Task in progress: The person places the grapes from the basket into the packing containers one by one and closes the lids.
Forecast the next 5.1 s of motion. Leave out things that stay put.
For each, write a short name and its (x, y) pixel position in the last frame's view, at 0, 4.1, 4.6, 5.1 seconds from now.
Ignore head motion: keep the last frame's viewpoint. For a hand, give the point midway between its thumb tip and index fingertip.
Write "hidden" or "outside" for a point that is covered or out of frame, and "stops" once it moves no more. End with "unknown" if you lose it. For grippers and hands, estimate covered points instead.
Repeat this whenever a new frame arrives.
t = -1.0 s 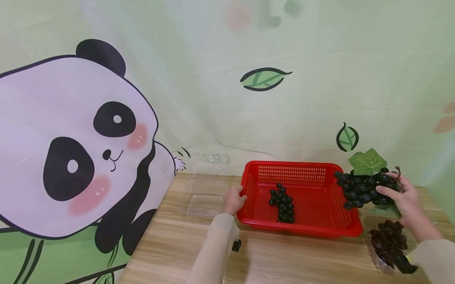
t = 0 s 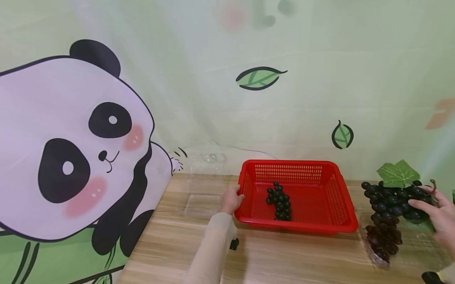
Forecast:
large black grape bunch with green leaf: (396, 199) hidden (420, 244) (420, 244)

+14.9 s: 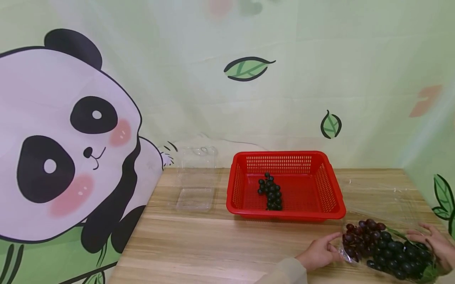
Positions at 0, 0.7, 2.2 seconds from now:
right hand: (396, 221) (405, 213) (409, 209)

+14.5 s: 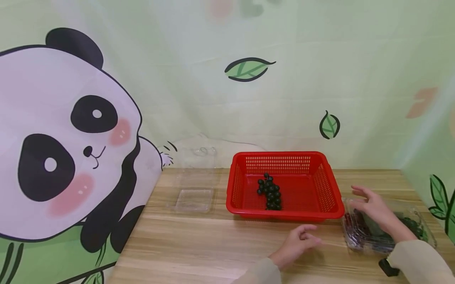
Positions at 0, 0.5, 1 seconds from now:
left hand: (310, 227) (303, 224) (295, 206)
right hand: (336, 189) (328, 188) (325, 189)

